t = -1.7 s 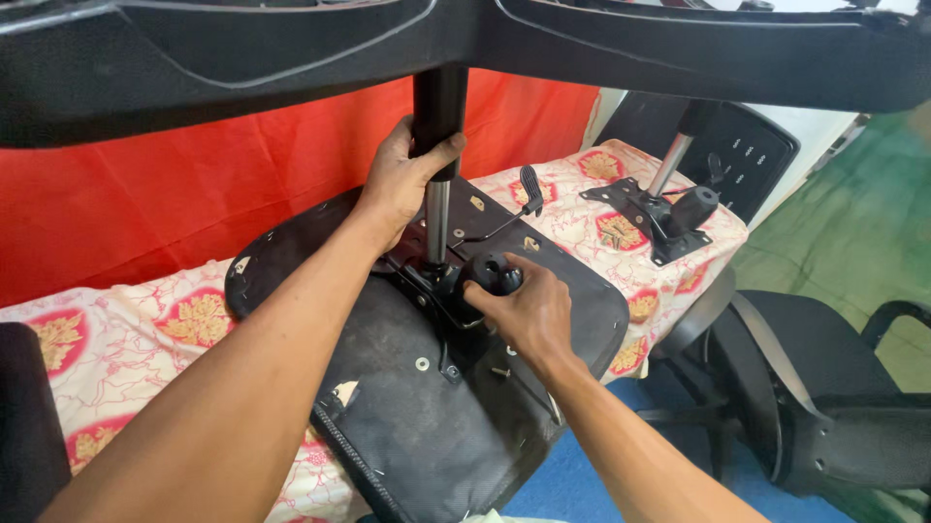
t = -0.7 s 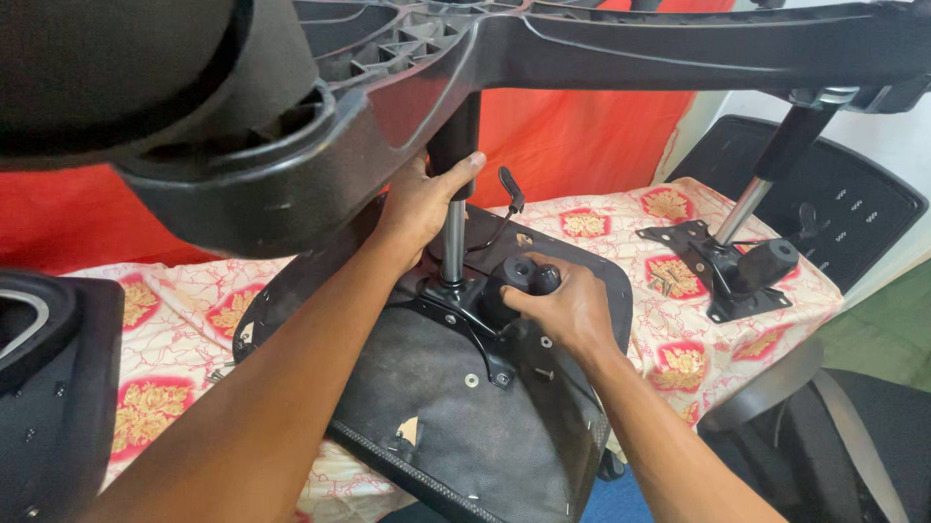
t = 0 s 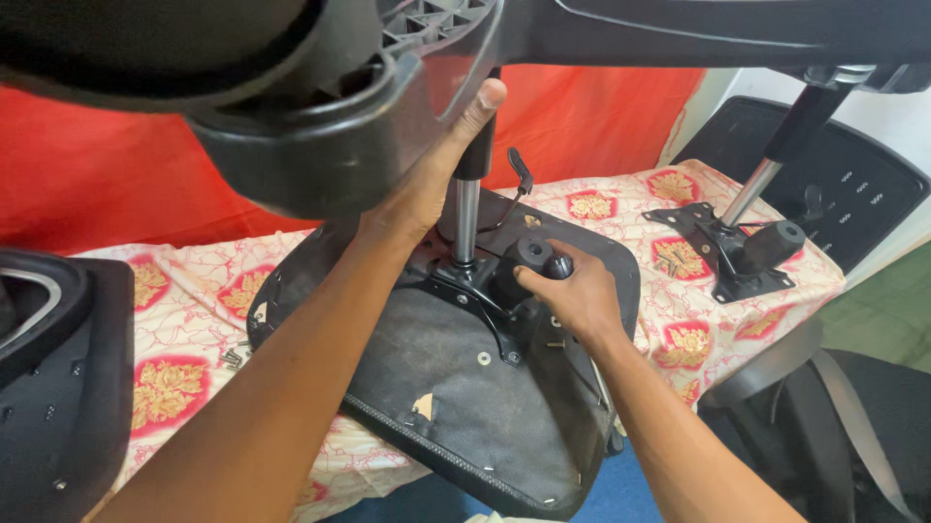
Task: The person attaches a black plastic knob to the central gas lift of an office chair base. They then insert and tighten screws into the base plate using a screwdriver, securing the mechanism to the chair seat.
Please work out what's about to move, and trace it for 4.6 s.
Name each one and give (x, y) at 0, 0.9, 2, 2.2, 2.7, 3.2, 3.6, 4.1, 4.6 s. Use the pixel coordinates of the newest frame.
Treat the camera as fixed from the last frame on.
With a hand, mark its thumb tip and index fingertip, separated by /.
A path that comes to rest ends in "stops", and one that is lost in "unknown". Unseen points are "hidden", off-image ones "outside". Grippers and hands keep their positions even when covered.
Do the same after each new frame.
office chair seat with gas lift and star base: (463, 286) (402, 262) (449, 285) stops
black-handled screwdriver: (572, 324) (519, 277) (400, 226) (403, 230) (383, 221) (395, 223) (394, 221) (399, 225) (405, 229)
left hand: (501, 90)/(459, 60) (401, 75)/(446, 60) (409, 269)/(420, 268) (408, 274)/(415, 278) (405, 267)/(408, 262) (405, 239)/(403, 205) (413, 225)/(409, 209) (411, 220)/(412, 210) (417, 225)/(404, 209)
right hand: (519, 274)/(548, 246) (521, 231)/(515, 227) (396, 193)/(403, 178) (385, 190)/(401, 192) (377, 191)/(366, 177) (389, 188)/(385, 174) (383, 180)/(400, 159) (386, 183)/(390, 159) (402, 193)/(409, 178)

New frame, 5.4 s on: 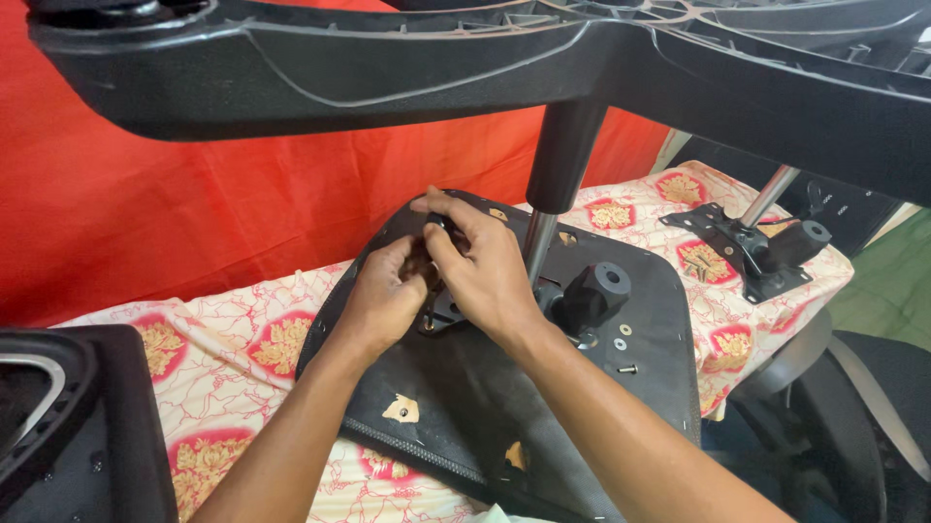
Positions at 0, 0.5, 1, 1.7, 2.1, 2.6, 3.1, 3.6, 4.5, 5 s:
black-handled screwdriver: (433, 267) (426, 265) (439, 263) (452, 267) stops
left hand: (436, 266)/(446, 256) (441, 257)/(444, 242) (454, 258)/(456, 247) (457, 266)/(455, 256) (450, 266)/(446, 252) (445, 266)/(450, 248) (460, 272)/(453, 254) (447, 277)/(451, 262) (452, 267)/(452, 243) (451, 268)/(447, 250)
right hand: (428, 229)/(416, 202) (429, 237)/(422, 211) (438, 223)/(443, 202) (449, 228)/(452, 204) (440, 238)/(452, 211) (450, 228)/(446, 218) (439, 232)/(452, 198) (427, 237)/(438, 215) (440, 226)/(445, 202) (445, 234)/(454, 208)

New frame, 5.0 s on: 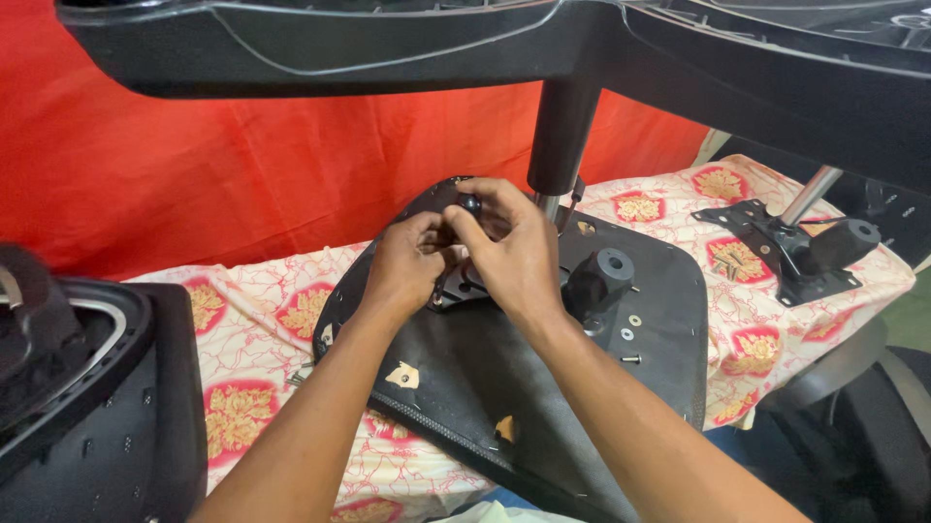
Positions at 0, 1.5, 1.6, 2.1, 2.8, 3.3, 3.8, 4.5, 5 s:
black-handled screwdriver: (455, 244) (453, 246) (455, 244) (448, 233) (457, 230) stops
left hand: (463, 249)/(460, 233) (452, 245)/(448, 239) (455, 247)/(449, 235) (456, 250)/(447, 237) (464, 248)/(455, 231) (461, 240)/(455, 231) (457, 238)/(451, 224) (469, 244)/(441, 237) (463, 248)/(461, 241)
right hand: (449, 212)/(460, 189) (446, 220)/(438, 193) (444, 210)/(440, 189) (435, 203)/(453, 180) (448, 198)/(467, 176) (438, 187)/(453, 166) (440, 178)/(453, 156) (452, 197)/(466, 174) (447, 192)/(449, 170)

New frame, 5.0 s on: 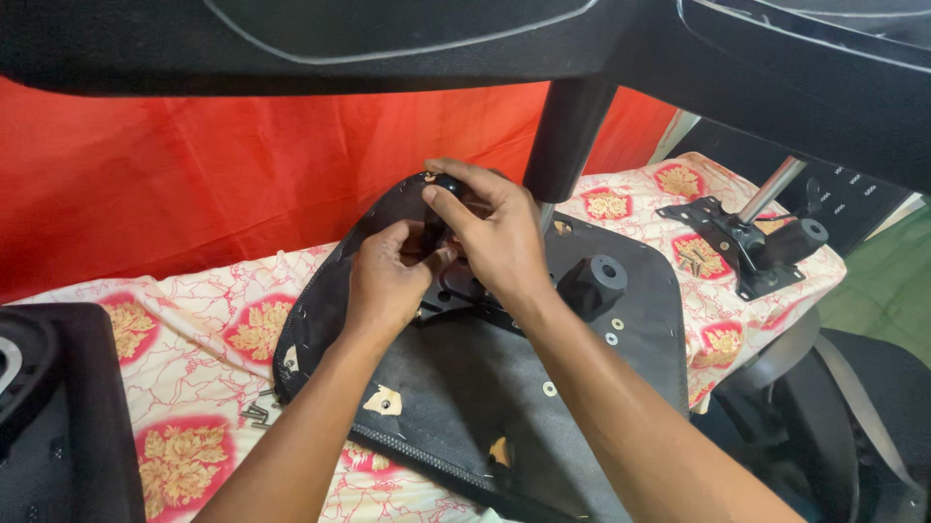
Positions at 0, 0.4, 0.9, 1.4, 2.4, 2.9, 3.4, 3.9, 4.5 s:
black-handled screwdriver: (435, 230) (457, 232) (441, 232) (450, 249) (469, 267) (468, 271) stops
metal screw: (417, 312) (417, 312) hidden hidden (408, 323) (442, 333) (442, 333) (442, 333) (452, 337)
left hand: (442, 255)/(439, 247) (450, 254)/(451, 234) (455, 258)/(434, 246) (450, 276)/(449, 263) (408, 328)/(412, 317) (416, 329)/(407, 307) (434, 336)/(418, 316) (439, 339)/(426, 327) (450, 348)/(436, 333)
right hand: (430, 196)/(430, 169) (450, 185)/(446, 166) (428, 210)/(456, 181) (434, 213)/(437, 193) (466, 236)/(474, 204) (473, 234)/(481, 204) (469, 237)/(477, 204) (473, 237)/(479, 210) (474, 241)/(484, 206)

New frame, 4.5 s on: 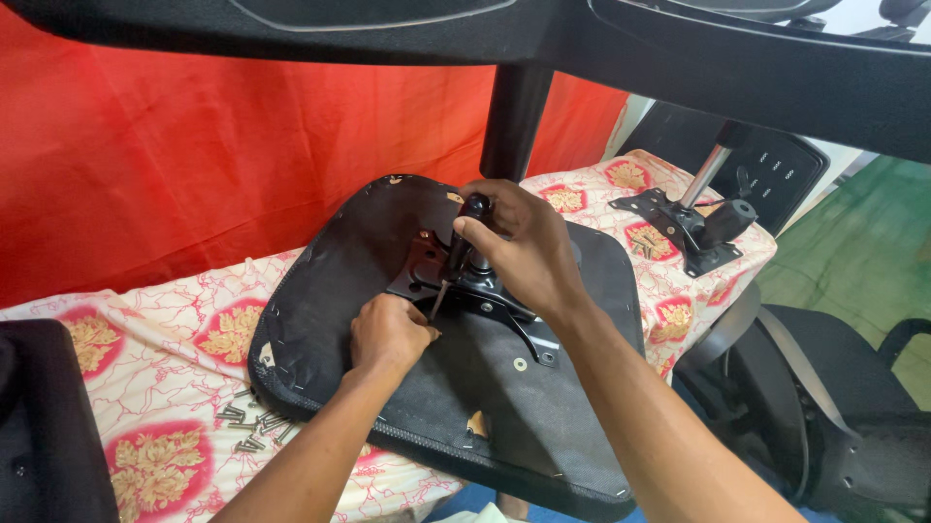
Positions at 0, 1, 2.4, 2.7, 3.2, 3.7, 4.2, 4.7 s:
office chair seat with gas lift and star base: (480, 295) (477, 295) (481, 293) (485, 296) (493, 301) stops
black-handled screwdriver: (457, 256) (524, 265) (592, 333) (583, 328) (607, 317) (620, 290) (611, 283) (602, 281)
metal screw: (435, 331) (469, 349) stops
left hand: (437, 333)/(423, 322) (329, 286)/(296, 265) (337, 266)/(302, 300) (334, 275)/(292, 313) (325, 314)/(293, 365) (327, 369)/(309, 433) (320, 383)/(295, 448) (316, 385)/(301, 442)
right hand: (459, 223)/(465, 193) (472, 197)/(504, 170) (539, 270)/(565, 250) (545, 270)/(554, 246) (558, 265)/(559, 240) (568, 253)/(557, 225) (566, 245)/(548, 220) (556, 244)/(546, 216)

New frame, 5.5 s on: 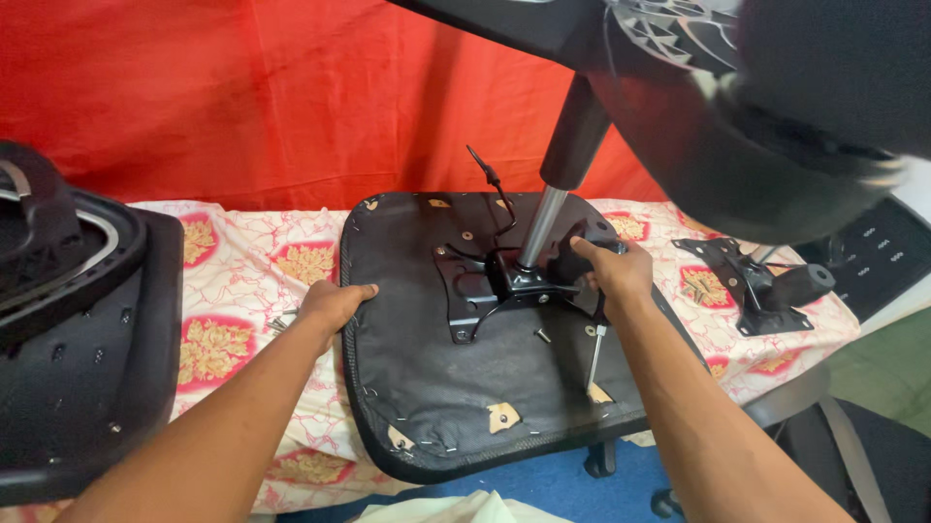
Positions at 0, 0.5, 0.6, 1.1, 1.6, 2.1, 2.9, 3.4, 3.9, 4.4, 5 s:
office chair seat with gas lift and star base: (516, 293) (518, 286) (520, 286) (522, 286) (523, 291) (536, 292) (529, 292) (517, 293) (519, 288) (529, 282) (533, 284)
black-handled screwdriver: (602, 314) (609, 318) (599, 316) (580, 308) (585, 314) (608, 303) (599, 284) (591, 291) (582, 289) (589, 277) (603, 274)
left hand: (373, 290)/(361, 302) (380, 254)/(351, 257) (381, 248)/(357, 250) (388, 242)/(377, 244) (389, 252)/(381, 251) (380, 278)/(374, 276) (367, 309)/(361, 315) (373, 280)/(349, 291) (371, 275)/(362, 296) (369, 289)/(365, 311) (372, 302)/(358, 333)
right hand: (573, 243)/(590, 243) (571, 249)/(595, 257) (566, 243)/(593, 249) (572, 224)/(597, 240) (573, 233)/(596, 246) (584, 230)/(604, 244) (564, 216)/(577, 210) (558, 219)/(573, 223) (557, 214)/(570, 223) (558, 205)/(569, 214) (558, 205)/(573, 209)

